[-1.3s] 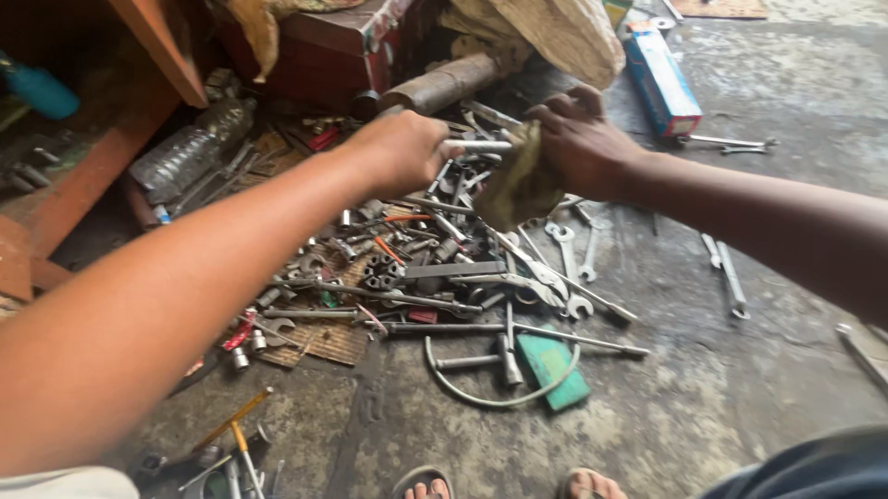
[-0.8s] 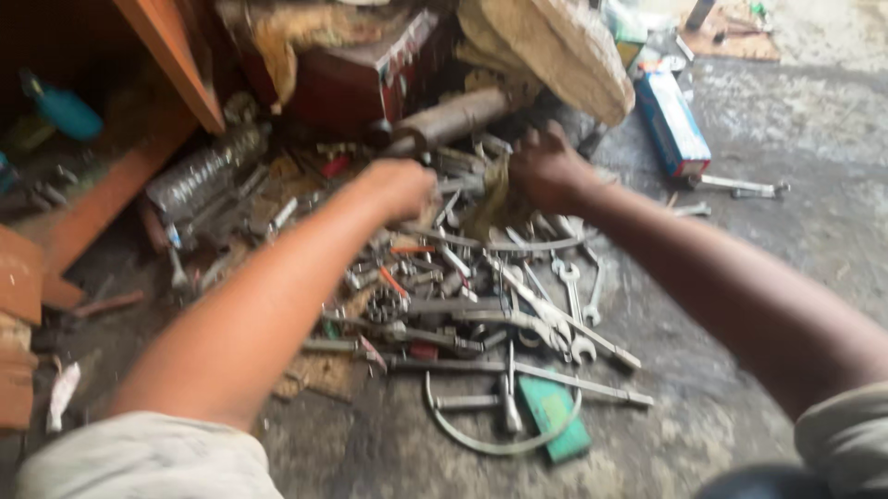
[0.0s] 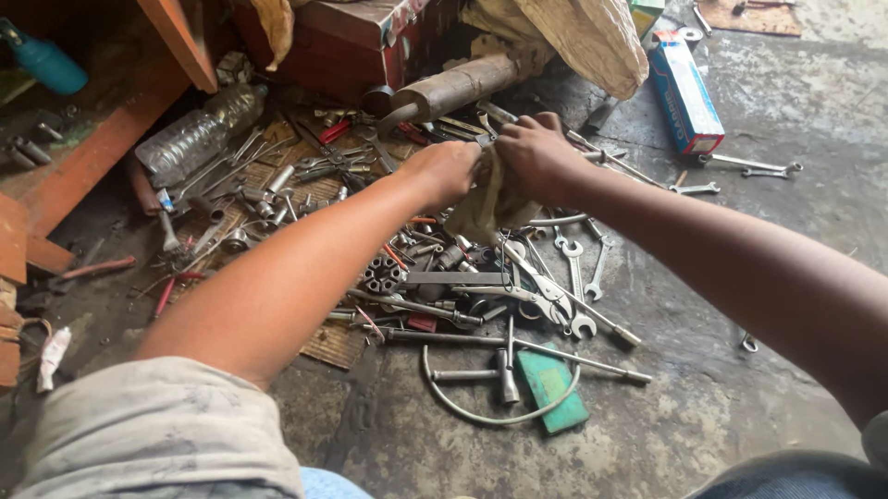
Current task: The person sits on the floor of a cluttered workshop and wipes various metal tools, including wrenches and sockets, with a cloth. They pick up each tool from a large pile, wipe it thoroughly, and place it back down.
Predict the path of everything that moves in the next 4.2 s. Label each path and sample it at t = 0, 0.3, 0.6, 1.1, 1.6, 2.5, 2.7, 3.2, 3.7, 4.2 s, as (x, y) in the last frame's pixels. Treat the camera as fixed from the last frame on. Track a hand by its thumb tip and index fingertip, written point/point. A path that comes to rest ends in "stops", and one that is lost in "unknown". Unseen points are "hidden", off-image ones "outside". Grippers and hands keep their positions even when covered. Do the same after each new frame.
dirty olive cloth: (484, 202) (492, 216) (516, 195) (522, 188) (475, 220) (525, 213) (505, 184) (546, 191) (552, 169) (537, 217)
silver socket wrench: (483, 144) (471, 173) (471, 165) (455, 155) (468, 165) (462, 168) (463, 157) (470, 158) (389, 185) (456, 172)
left hand: (470, 171)/(468, 165) (458, 184)/(443, 182) (447, 175)/(428, 177) (426, 168)/(411, 167) (454, 183)/(443, 180) (418, 183)/(416, 182) (431, 169)/(419, 173) (441, 170)/(421, 175) (365, 191)/(344, 205) (416, 183)/(405, 200)
right hand: (507, 178)/(506, 160) (514, 191)/(512, 171) (524, 198)/(531, 181) (531, 171)/(531, 145) (492, 193)/(494, 175) (537, 192)/(538, 171) (510, 189)/(506, 164) (550, 155)/(548, 138) (583, 148)/(588, 133) (539, 153)/(538, 151)

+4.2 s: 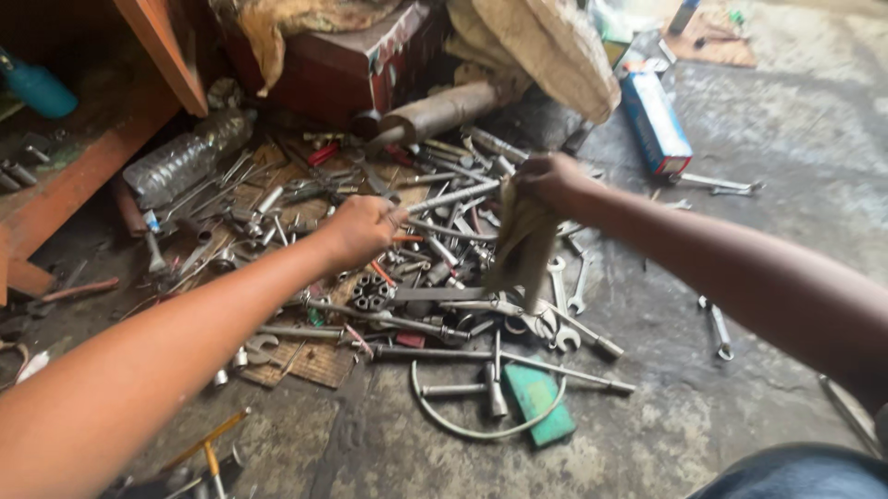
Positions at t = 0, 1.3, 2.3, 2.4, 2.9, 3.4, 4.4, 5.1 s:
dirty olive cloth: (523, 241) (544, 218) (455, 211) (455, 211) (474, 233) (471, 243) (425, 307) (432, 305)
silver socket wrench: (444, 200) (497, 200) (426, 168) (424, 165) (444, 170) (454, 178) (275, 319) (181, 334)
left hand: (407, 211)/(396, 227) (458, 222)/(447, 221) (452, 168)/(446, 169) (444, 171)/(428, 147) (458, 193)/(434, 156) (454, 200)/(465, 193) (264, 328)/(250, 329) (183, 343)/(158, 354)
right hand: (522, 181)/(522, 179) (540, 156)/(561, 157) (451, 142)/(436, 136) (461, 155)/(439, 142) (449, 175)/(456, 160) (455, 181)/(465, 193) (500, 310)/(479, 296) (475, 280)/(481, 273)

